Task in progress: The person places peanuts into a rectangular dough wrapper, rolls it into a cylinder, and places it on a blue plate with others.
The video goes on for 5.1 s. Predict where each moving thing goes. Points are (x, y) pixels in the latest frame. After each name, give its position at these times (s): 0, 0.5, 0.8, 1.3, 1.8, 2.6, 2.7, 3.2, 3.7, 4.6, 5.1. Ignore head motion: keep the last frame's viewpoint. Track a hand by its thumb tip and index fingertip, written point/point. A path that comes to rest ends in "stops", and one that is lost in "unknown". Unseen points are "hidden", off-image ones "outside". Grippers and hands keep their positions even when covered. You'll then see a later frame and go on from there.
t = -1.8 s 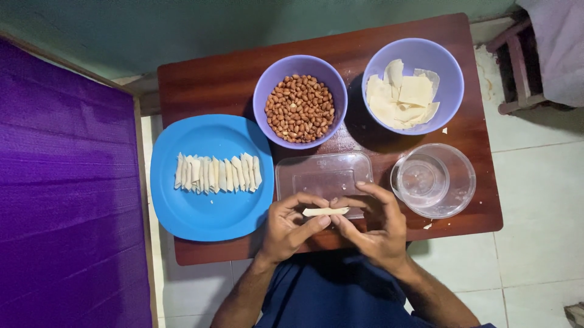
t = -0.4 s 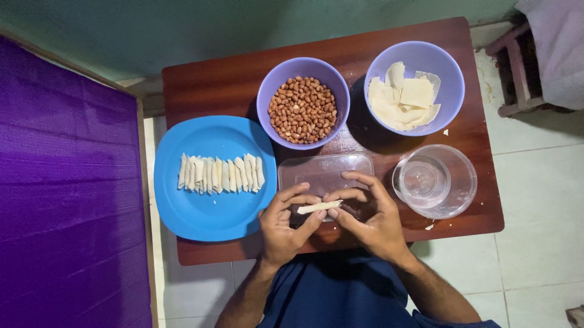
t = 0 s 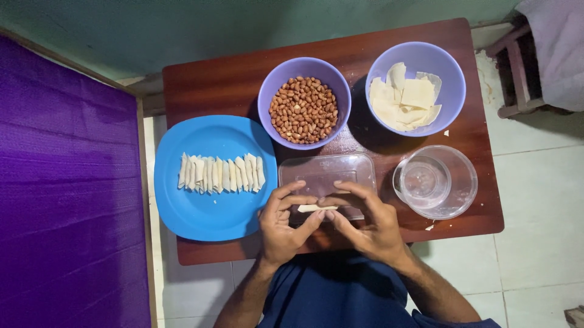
rolled dough wrapper: (318, 209) (314, 209) (303, 205) (245, 201) (209, 184) (216, 176) (217, 175) hidden hidden hidden hidden
reddish-brown peanuts: (303, 110) (303, 110) (303, 110) (303, 110) (303, 110) (303, 110) (303, 110) (303, 110) (303, 110) (292, 116) (310, 116)
left hand: (324, 211)/(303, 181) (320, 212)/(313, 204) (298, 213)/(292, 208) (247, 213)/(236, 210) (210, 192)/(206, 189) (217, 188)/(215, 186) (217, 189)/(216, 188) (216, 193)/(213, 190) (215, 184)/(210, 185) (285, 141)/(286, 111) (299, 141)/(291, 77)
right hand: (328, 215)/(336, 184) (321, 210)/(323, 179) (310, 204)/(313, 174) (250, 200)/(243, 169) (216, 170)/(195, 150) (219, 161)/(205, 151) (219, 160)/(204, 153) (214, 166)/(209, 162) (203, 194)/(217, 193) (306, 136)/(282, 95) (311, 102)/(308, 97)

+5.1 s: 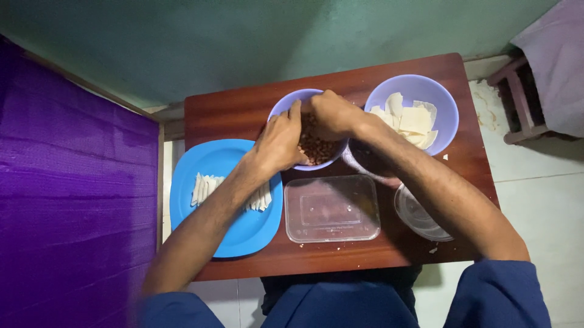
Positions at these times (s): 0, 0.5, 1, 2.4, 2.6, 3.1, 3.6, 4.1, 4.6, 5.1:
left hand: (304, 162)/(297, 104) (301, 147)/(297, 123) (299, 136)/(300, 127) (298, 142)/(303, 128) (297, 145)/(302, 131) (302, 135)/(299, 127) (304, 116)/(306, 110) (293, 114)/(283, 120) (294, 128)/(289, 124) (295, 134)/(289, 129)
right hand: (315, 126)/(313, 121) (316, 131)/(318, 121) (318, 126)/(305, 114) (311, 119)/(306, 110) (307, 118)/(307, 107) (305, 113)/(294, 91) (304, 108)/(294, 81) (318, 119)/(300, 111) (316, 158)/(303, 130) (306, 129)/(300, 110)

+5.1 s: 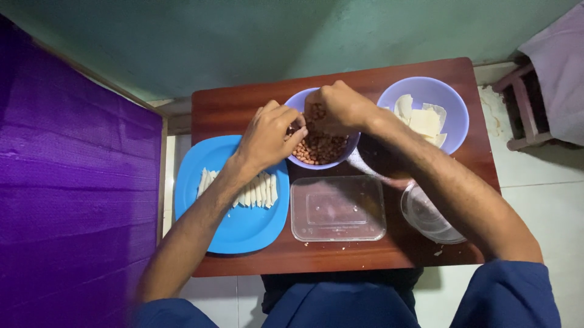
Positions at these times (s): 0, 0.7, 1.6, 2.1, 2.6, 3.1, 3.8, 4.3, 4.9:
left hand: (305, 132)/(300, 127) (311, 151)/(308, 122) (305, 137)/(315, 118) (306, 137)/(315, 123) (312, 131)/(314, 125) (313, 134)/(309, 126) (313, 164)/(318, 117) (307, 139)/(308, 113) (307, 132)/(313, 109)
right hand: (316, 128)/(310, 108) (313, 129)/(320, 120) (323, 126)/(331, 116) (331, 122)/(331, 119) (324, 130)/(328, 121) (327, 138)/(329, 128) (337, 135)/(339, 129) (314, 148)/(317, 120) (327, 129)/(324, 120)

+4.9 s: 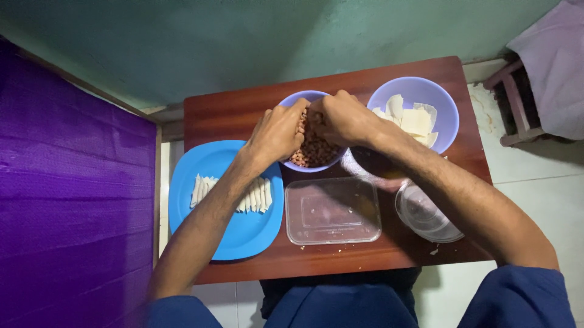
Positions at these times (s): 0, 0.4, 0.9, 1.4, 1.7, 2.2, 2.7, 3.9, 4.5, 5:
left hand: (299, 134)/(304, 111) (300, 136)/(306, 116) (301, 167)/(306, 122) (301, 152)/(299, 119) (297, 138)/(300, 117) (296, 137)/(301, 122) (300, 146)/(311, 121) (295, 136)/(309, 118) (298, 146)/(303, 135) (295, 135)/(298, 128)
right hand: (319, 130)/(316, 121) (320, 132)/(318, 125) (323, 135)/(320, 128) (314, 149)/(312, 114) (316, 135)/(317, 118) (320, 130)/(324, 120) (320, 130)/(322, 130) (322, 145)/(328, 134) (323, 129)/(328, 122) (317, 159)/(323, 147)

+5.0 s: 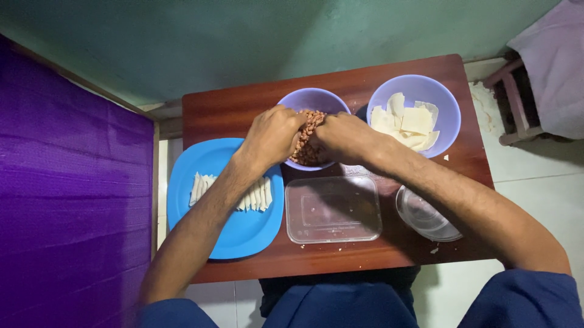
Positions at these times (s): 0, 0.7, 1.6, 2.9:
reddish-brown peanuts: (308, 138) (316, 139) (319, 138) (321, 139)
left hand: (295, 133)/(298, 126) (300, 151)/(302, 140) (306, 140)/(307, 129) (326, 128)/(321, 119)
right hand: (317, 157)/(323, 146) (325, 124)/(329, 118) (333, 120)/(328, 117) (329, 117)/(331, 122)

